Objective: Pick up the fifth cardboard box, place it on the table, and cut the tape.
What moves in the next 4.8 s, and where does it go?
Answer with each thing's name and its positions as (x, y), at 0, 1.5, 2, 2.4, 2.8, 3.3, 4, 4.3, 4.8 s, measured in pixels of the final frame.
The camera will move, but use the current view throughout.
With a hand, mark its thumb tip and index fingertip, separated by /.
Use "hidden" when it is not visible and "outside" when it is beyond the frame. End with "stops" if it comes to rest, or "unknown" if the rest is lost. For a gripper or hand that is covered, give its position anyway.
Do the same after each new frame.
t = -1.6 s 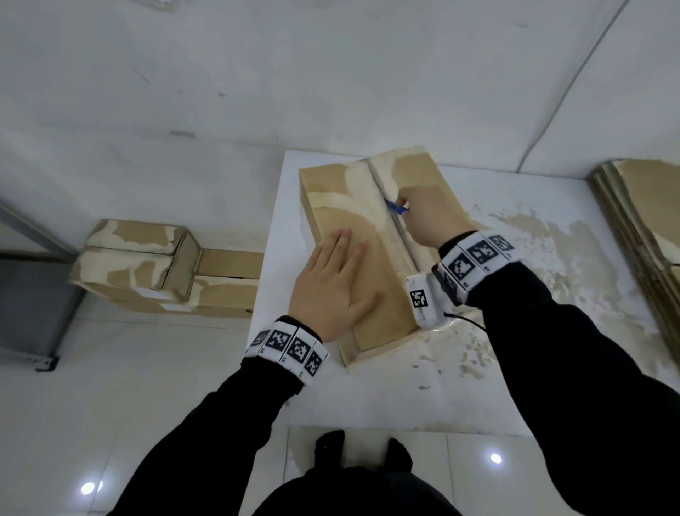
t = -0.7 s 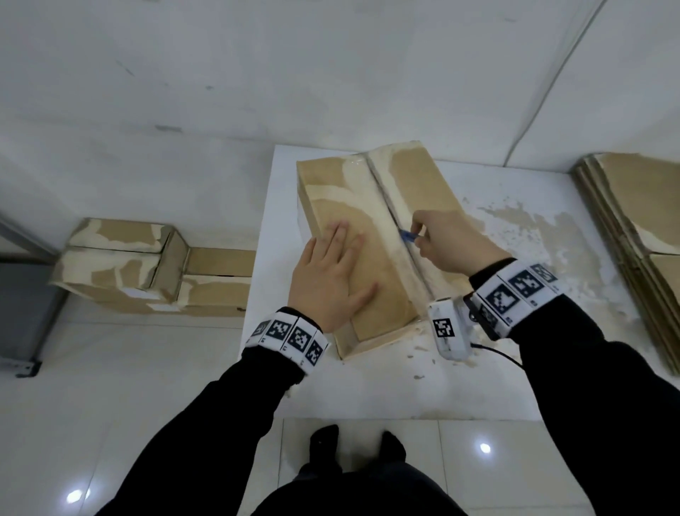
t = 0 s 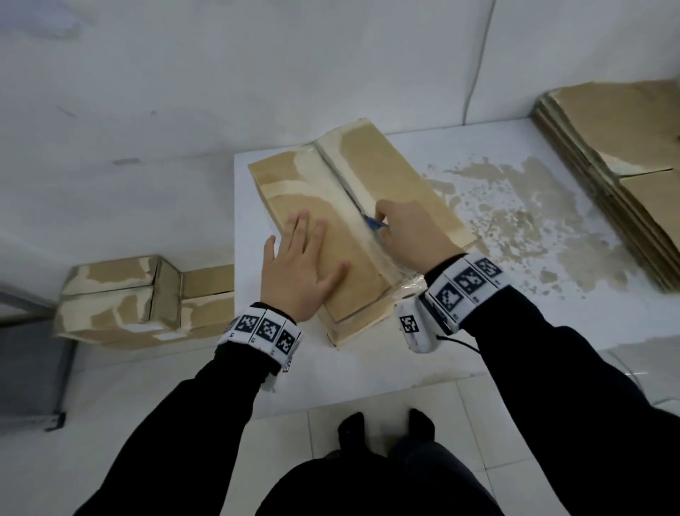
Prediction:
brown cardboard box with torn tape marks: (356, 226) (371, 226) (369, 229) (373, 213) (380, 223) (422, 225) (408, 254) (415, 254) (421, 241)
blue utility knife: (375, 223) (424, 323) (452, 298) (466, 295) (472, 264) (573, 177) (536, 257) (547, 267) (557, 256)
left hand: (345, 260)/(322, 217) (367, 296)/(384, 233) (386, 234)/(374, 233) (397, 223)/(377, 235) (400, 231)/(396, 232) (384, 246)/(373, 225) (451, 309)/(433, 242) (452, 302)/(437, 234) (483, 229)/(432, 228)
right hand: (388, 220)/(382, 223) (432, 327)/(427, 330) (451, 300)/(445, 297) (454, 300)/(442, 292) (467, 280)/(442, 268) (553, 188)/(544, 197) (524, 259)/(509, 247) (528, 260)/(510, 258) (529, 259)/(515, 252)

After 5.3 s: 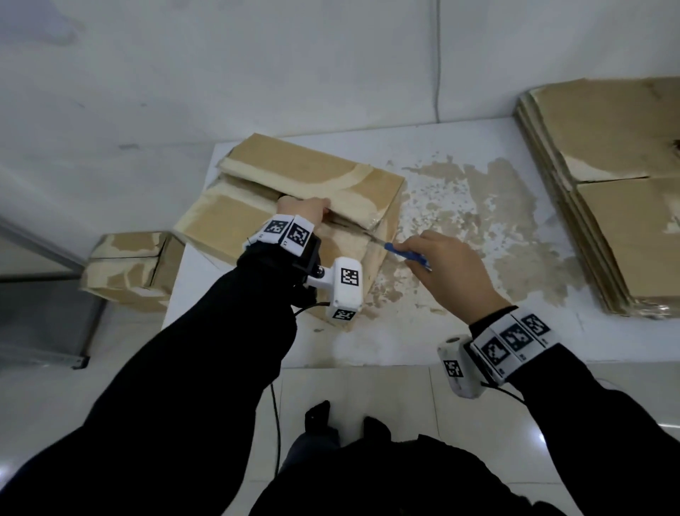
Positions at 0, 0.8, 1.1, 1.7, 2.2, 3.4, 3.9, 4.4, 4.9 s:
brown cardboard box with torn tape marks: (297, 218) (298, 217) (298, 218) (299, 224) (272, 227) (262, 234) (246, 177) (228, 237) (212, 225)
blue utility knife: (402, 252) (400, 241) (414, 204) (433, 263) (445, 300) stops
left hand: (329, 196)/(302, 207) (328, 201)/(308, 198) (325, 197)/(309, 193) (273, 176)/(261, 191) (232, 309)/(241, 275) (175, 229)/(179, 210) (240, 85)/(239, 27) (243, 214)/(239, 187) (178, 154)/(207, 150)
right hand: (409, 258)/(399, 251) (407, 243)/(396, 237) (422, 214)/(413, 203) (369, 235)/(372, 239) (345, 181)/(350, 147) (338, 256)/(339, 245) (311, 282)/(348, 253) (337, 300)/(325, 293) (259, 180)/(259, 143)

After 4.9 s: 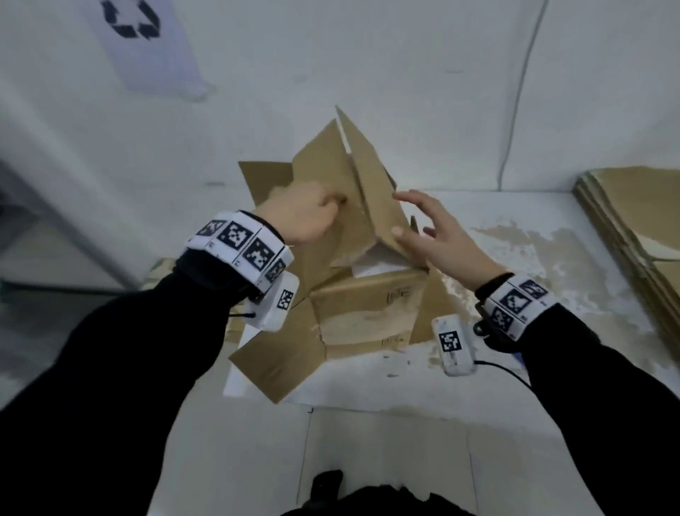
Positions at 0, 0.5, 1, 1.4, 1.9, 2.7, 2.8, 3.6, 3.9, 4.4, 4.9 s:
brown cardboard box with torn tape marks: (340, 261) (359, 260) (352, 261) (363, 258) (383, 246) (365, 265) (362, 263) (359, 267) (362, 265) (404, 247) outside
left hand: (329, 198)/(344, 197) (413, 262)/(386, 243) (385, 303)/(370, 272) (380, 312)/(375, 281) (401, 252)/(393, 238) (360, 324)/(361, 291) (332, 314)/(329, 283) (357, 245)/(363, 225) (302, 257)/(290, 250) (322, 222)/(314, 233) (591, 210)/(577, 211)
right hand: (394, 227)/(393, 196) (474, 290)/(467, 301) (382, 227)/(393, 204) (456, 202)/(453, 200) (422, 338)/(418, 333) (366, 316)/(375, 299) (390, 318)/(400, 299) (366, 246)/(375, 230) (438, 281)/(457, 275) (491, 242)/(492, 247) outside

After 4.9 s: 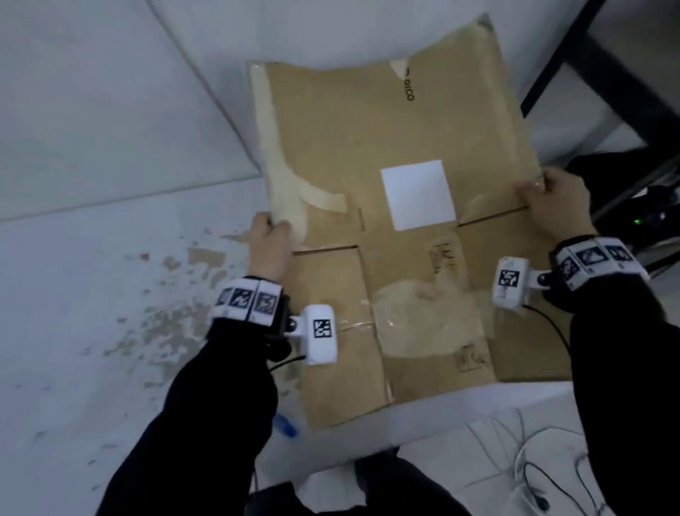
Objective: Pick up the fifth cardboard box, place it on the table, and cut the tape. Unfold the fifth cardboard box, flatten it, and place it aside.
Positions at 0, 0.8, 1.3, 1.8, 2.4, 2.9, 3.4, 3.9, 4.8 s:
brown cardboard box with torn tape marks: (409, 234) (471, 242) (465, 225) stops
left hand: (283, 224)/(280, 221) (424, 245)/(374, 208) (365, 325)/(364, 328) outside outside outside outside outside outside
right hand: (517, 179)/(524, 187) (482, 256)/(517, 227) (454, 259)/(452, 252) outside outside outside outside outside outside

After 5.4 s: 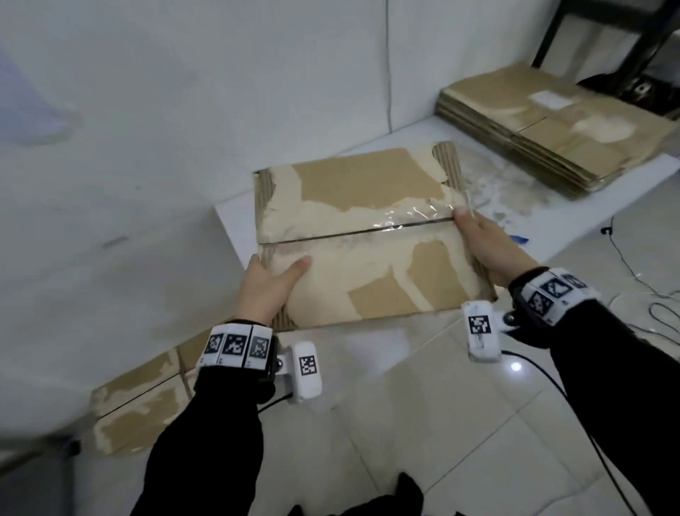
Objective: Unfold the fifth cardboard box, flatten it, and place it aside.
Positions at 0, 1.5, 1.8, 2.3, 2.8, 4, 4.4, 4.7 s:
blue utility knife: (517, 239) (517, 239) (517, 239) (517, 239) (484, 179) (339, 169) (322, 146) (321, 156)
worn taped cardboard box: (367, 234) (369, 202) (437, 145) (383, 187) (374, 197) (347, 206) (345, 214) (345, 212)
left hand: (307, 252)/(278, 255) (445, 208)/(423, 181) (446, 182)/(407, 167) (376, 214)/(349, 203) (384, 230)/(357, 235) (352, 213)/(317, 197) stops
right hand: (456, 206)/(440, 215) (444, 195)/(433, 209) (476, 139)/(468, 128) (426, 216)/(411, 201) (475, 194)/(476, 199) (342, 172)/(334, 177) (327, 150)/(324, 158) (327, 159)/(317, 165)

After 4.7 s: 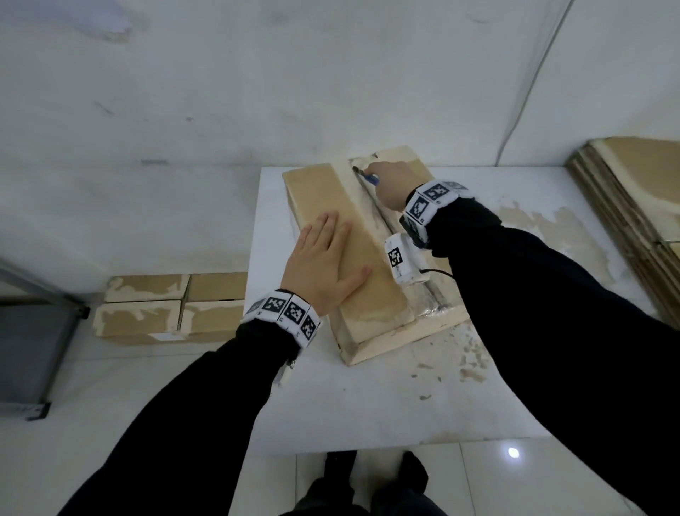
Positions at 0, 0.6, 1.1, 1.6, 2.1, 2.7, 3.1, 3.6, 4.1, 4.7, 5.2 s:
blue utility knife: (369, 177) (366, 183) (424, 284) (466, 332) (483, 346) (501, 363) (518, 355) (488, 351) (501, 362) (493, 356) (515, 362)
worn taped cardboard box: (370, 253) (368, 255) (384, 250) (395, 252) (400, 254) (404, 259) (402, 257) (401, 259) (408, 259) (414, 266) (409, 244)
left hand: (368, 267)/(348, 218) (371, 267)/(348, 219) (370, 265)/(347, 218) (388, 307)/(412, 258) (384, 312)/(408, 261) (388, 317)/(406, 260) (388, 316)/(406, 258) (386, 318)/(406, 260) (386, 322)/(411, 265) (384, 326)/(414, 273) (400, 304)/(417, 247)
right hand: (383, 180)/(371, 179) (379, 183)/(375, 181) (438, 276)/(416, 272) (469, 335)/(445, 302) (469, 347)/(452, 312) (482, 355)/(468, 343) (496, 341)/(485, 335) (473, 337)/(456, 318) (480, 346)/(461, 332) (478, 338)/(455, 332) (499, 354)/(481, 339)

